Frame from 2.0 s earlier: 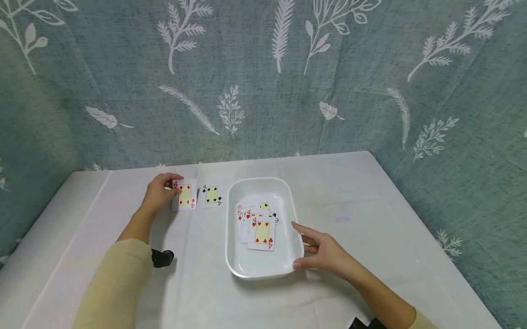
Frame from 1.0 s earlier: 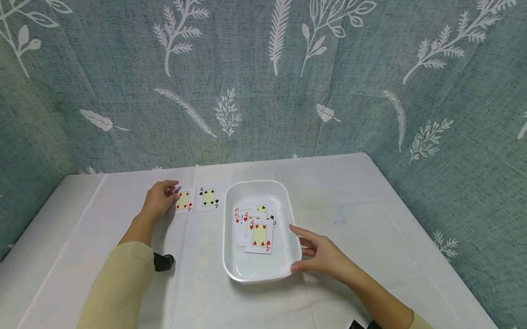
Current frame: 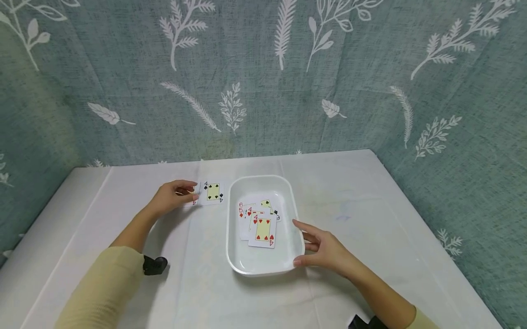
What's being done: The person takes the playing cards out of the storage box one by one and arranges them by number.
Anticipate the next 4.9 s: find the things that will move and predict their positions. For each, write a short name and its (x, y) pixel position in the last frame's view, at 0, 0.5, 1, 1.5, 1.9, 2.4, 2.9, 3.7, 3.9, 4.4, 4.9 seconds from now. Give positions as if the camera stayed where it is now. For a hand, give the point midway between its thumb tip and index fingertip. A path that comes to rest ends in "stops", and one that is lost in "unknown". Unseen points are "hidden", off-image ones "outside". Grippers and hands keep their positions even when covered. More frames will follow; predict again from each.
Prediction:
four of hearts card: (263, 229) (263, 229) (263, 229) (263, 229) (263, 229) (263, 230) (263, 231) (266, 221) (265, 218) (261, 201) (237, 184)
left hand: (192, 190) (209, 184) (225, 190) (246, 198) (255, 208) (256, 219) (253, 222) (259, 208) (259, 204) (251, 188) (226, 173)

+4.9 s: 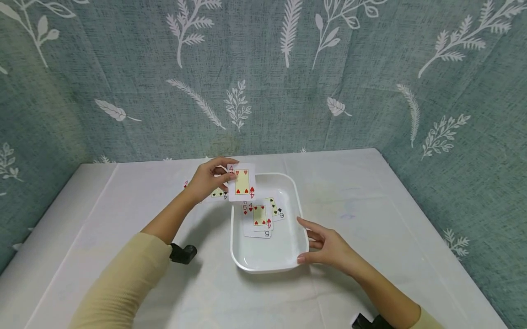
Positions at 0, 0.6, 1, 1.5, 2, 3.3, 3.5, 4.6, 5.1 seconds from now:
four of hearts card: (242, 182) (197, 177) (173, 177) (160, 183) (159, 191) (165, 193) stops
left hand: (230, 170) (185, 166) (161, 165) (148, 172) (149, 180) (155, 186) (155, 185) (156, 184) (169, 182)

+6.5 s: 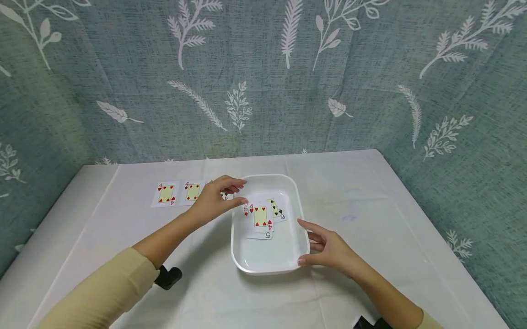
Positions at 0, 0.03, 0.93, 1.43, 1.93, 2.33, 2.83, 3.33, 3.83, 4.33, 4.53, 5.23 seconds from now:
four of hearts card: (260, 217) (260, 217) (260, 217) (262, 219) (265, 219) (267, 215) (270, 208) (269, 202) (264, 191) (245, 188) (234, 186) (208, 181)
left hand: (240, 193) (242, 193) (257, 210) (254, 216) (257, 215) (263, 208) (262, 200) (261, 191) (253, 182) (235, 178) (225, 177) (197, 172)

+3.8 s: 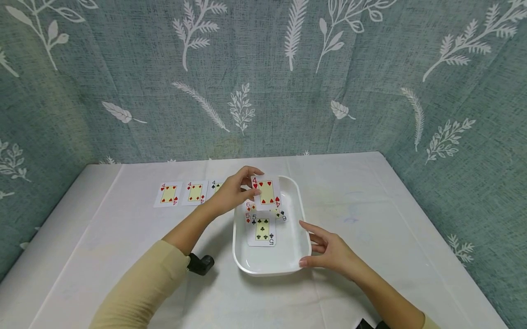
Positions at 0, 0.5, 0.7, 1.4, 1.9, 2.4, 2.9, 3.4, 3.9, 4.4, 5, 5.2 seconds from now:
four of hearts card: (266, 192) (248, 189) (237, 186) (211, 181) (191, 176) (170, 175) (153, 182) (138, 194) (135, 194) (137, 194) (140, 195) (141, 195)
left hand: (255, 183) (237, 179) (227, 177) (200, 172) (179, 167) (158, 166) (141, 172) (132, 184) (128, 186) (131, 188) stops

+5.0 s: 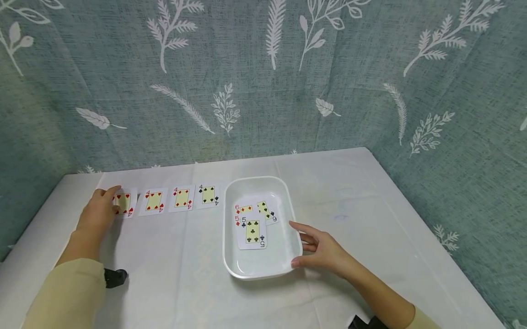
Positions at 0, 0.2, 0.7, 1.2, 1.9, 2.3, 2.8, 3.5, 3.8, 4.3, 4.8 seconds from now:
left hand: (115, 198) (114, 196) (122, 202) (126, 206) (125, 189) (134, 186) (154, 185) (196, 188) (212, 190) (240, 200) (250, 211)

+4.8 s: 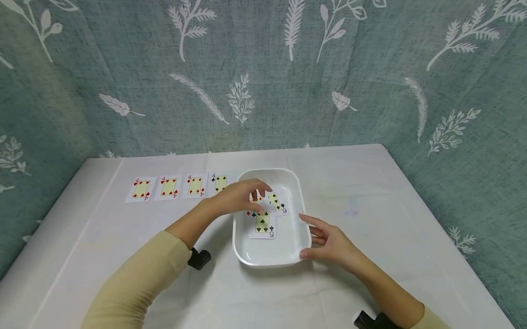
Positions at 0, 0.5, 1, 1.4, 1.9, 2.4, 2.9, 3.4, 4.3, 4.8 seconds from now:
five of clubs card: (263, 222) (263, 222) (262, 224) (264, 217) (265, 211) (269, 195) (265, 185) (251, 178) (223, 197) (212, 204)
left hand: (262, 202) (260, 211) (257, 215) (257, 211) (259, 202) (260, 183) (254, 174) (242, 166) (215, 184) (205, 191)

